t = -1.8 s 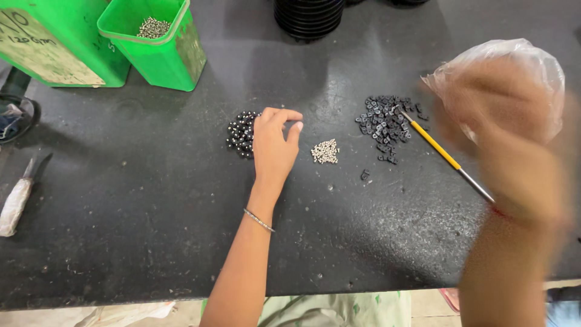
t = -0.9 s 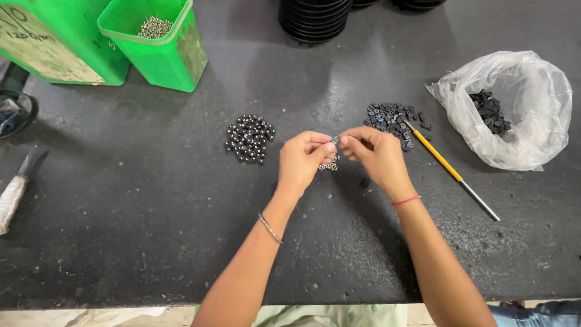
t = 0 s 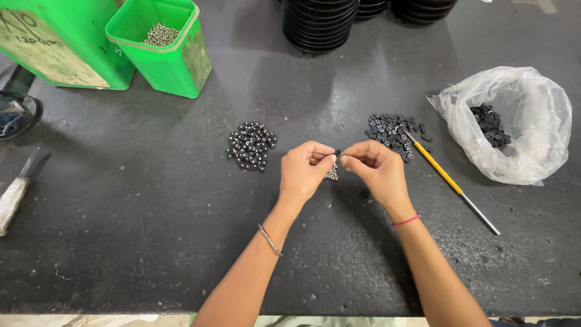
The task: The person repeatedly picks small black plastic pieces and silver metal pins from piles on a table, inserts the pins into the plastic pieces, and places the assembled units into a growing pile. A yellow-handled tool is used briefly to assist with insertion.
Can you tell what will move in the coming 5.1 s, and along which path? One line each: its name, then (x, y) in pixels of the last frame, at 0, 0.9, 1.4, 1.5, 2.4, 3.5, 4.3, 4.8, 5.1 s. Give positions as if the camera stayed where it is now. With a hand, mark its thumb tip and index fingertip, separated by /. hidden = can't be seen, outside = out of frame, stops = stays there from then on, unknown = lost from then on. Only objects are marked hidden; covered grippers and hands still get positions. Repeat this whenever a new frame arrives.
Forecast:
small black plastic piece: (338, 153) (350, 157) (321, 132) (323, 133) (338, 148) (341, 158) hidden hidden hidden
left hand: (336, 151)/(334, 145) (350, 158)/(350, 150) (328, 129)/(330, 120) (329, 130)/(333, 120) (340, 148)/(337, 145) (339, 161)/(338, 157) (261, 135)/(257, 130) (325, 142)/(327, 130) (326, 146)/(330, 134)
right hand: (347, 158)/(349, 152) (352, 159)/(352, 151) (341, 158)/(335, 147) (340, 157)/(336, 149) (345, 150)/(348, 145) (344, 158)/(345, 157) (393, 141)/(394, 133) (358, 150)/(360, 147) (357, 151)/(357, 147)

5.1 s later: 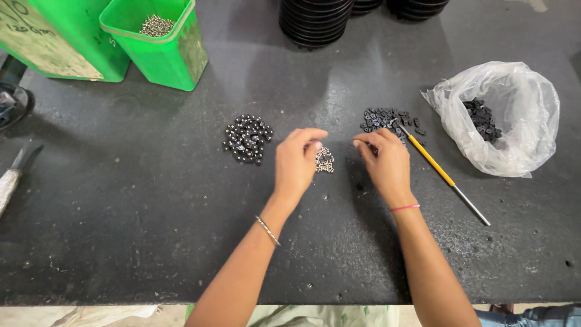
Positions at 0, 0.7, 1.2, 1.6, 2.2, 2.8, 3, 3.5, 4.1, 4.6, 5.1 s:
small black plastic piece: hidden (321, 151) (323, 143) (325, 141) (333, 144) (339, 143) (339, 142) (317, 129) (336, 142) (342, 144) (279, 123)
left hand: (322, 139)/(326, 127) (320, 151)/(320, 141) (322, 139)/(320, 136) (326, 138)/(328, 129) (332, 144)/(331, 138) (336, 146)/(336, 141) (339, 145)/(340, 139) (322, 128)/(323, 122) (335, 145)/(333, 140) (340, 148)/(339, 141) (277, 123)/(274, 118)
right hand: (352, 145)/(352, 141) (325, 164)/(327, 156) (348, 150)/(348, 141) (339, 158)/(341, 153) (339, 149)/(344, 144) (344, 147)/(341, 142) (345, 145)/(342, 140) (335, 162)/(334, 154) (344, 146)/(346, 142) (349, 146)/(347, 139) (377, 127)/(377, 116)

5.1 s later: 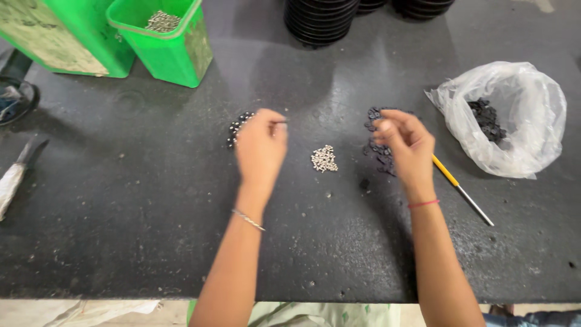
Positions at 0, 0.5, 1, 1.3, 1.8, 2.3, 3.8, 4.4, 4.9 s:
small black plastic piece: hidden hidden hidden (357, 150) (329, 139) (332, 141) (344, 143) (318, 127) (336, 142)
left hand: (282, 120)/(279, 115) (280, 126)/(278, 118) (315, 143)/(313, 138) (335, 148)/(333, 140) (329, 137)/(327, 133) (335, 139)/(334, 134) (346, 145)/(347, 138) (323, 123)/(328, 112) (338, 142)/(336, 137)
right hand: (382, 126)/(382, 115) (369, 154)/(368, 140) (373, 156)/(372, 146) (361, 153)/(362, 147) (338, 161)/(334, 154) (347, 144)/(350, 140) (350, 145)/(348, 142) (337, 162)/(336, 155) (346, 147)/(349, 143)

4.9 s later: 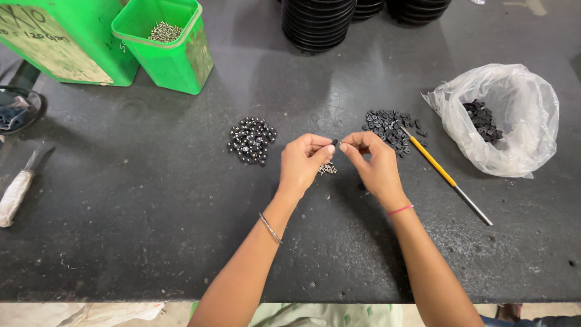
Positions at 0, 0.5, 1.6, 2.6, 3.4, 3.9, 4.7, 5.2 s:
left hand: (336, 142)/(334, 138) (341, 148)/(339, 143) (307, 133)/(308, 122) (330, 139)/(327, 133) (325, 132)/(325, 127) (329, 139)/(329, 135) (337, 143)/(337, 138) (336, 133)/(339, 125)
right hand: (344, 148)/(347, 144) (346, 148)/(345, 140) (370, 141)/(373, 137) (340, 148)/(338, 140) (332, 150)/(330, 144) (339, 144)/(339, 138) (345, 146)/(341, 139) (346, 145)/(344, 135)

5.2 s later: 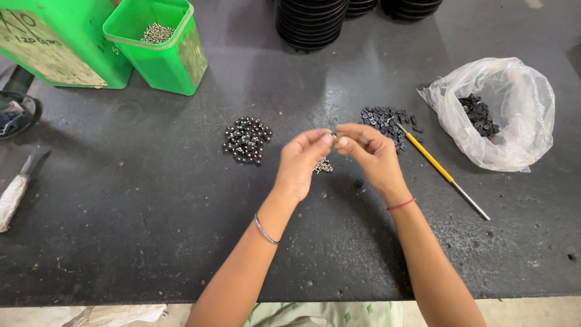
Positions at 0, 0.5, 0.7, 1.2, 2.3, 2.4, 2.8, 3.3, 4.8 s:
yellow-handled metal tool: (443, 171) (443, 171) (443, 171) (443, 171) (443, 171) (443, 171) (443, 171) (443, 171) (395, 150)
small black plastic piece: (333, 134) (303, 119) (303, 120) (305, 126) (335, 141) (335, 142) (338, 145) (340, 149) (305, 124)
left hand: (332, 131)/(334, 123) (307, 117)/(311, 109) (309, 118)/(310, 111) (311, 119)/(313, 116) (337, 142)/(331, 139) (335, 142)/(330, 139) (339, 147)/(335, 143) (340, 152)/(336, 149) (309, 116)/(314, 106)
right hand: (342, 143)/(339, 134) (331, 164)/(330, 157) (330, 163)/(331, 158) (334, 150)/(336, 145) (341, 145)/(343, 144) (340, 144)/(341, 143) (344, 146)/(340, 140) (344, 149)/(342, 147) (366, 136)/(369, 125)

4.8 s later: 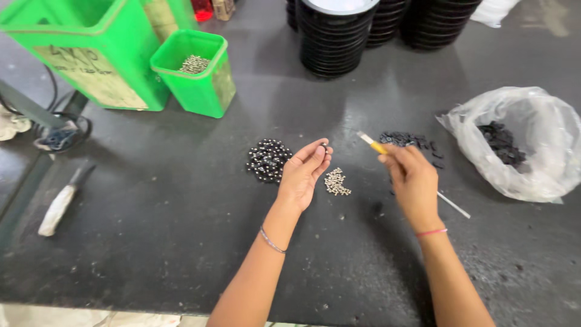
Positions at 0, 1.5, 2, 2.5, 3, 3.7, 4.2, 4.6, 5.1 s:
yellow-handled metal tool: (413, 174) (414, 174) (413, 176) (403, 178) (403, 175) stops
small black plastic piece: (324, 146) (332, 156) (332, 159) (333, 161) (334, 162) (331, 161) (332, 162) (332, 162) (326, 157)
left hand: (327, 139)/(333, 129) (337, 149)/(341, 143) (338, 150)/(342, 146) (341, 154)/(344, 147) (342, 157)/(343, 148) (340, 156)/(342, 147) (341, 156)/(342, 147) (342, 156)/(343, 147) (333, 147)/(336, 141)
right hand: (384, 159)/(387, 148) (364, 167)/(364, 161) (364, 167)/(364, 165) (361, 172)/(362, 163) (367, 169)/(367, 165) (370, 169)/(369, 164) (375, 170)/(370, 164) (374, 171)/(376, 164) (367, 173)/(370, 167)

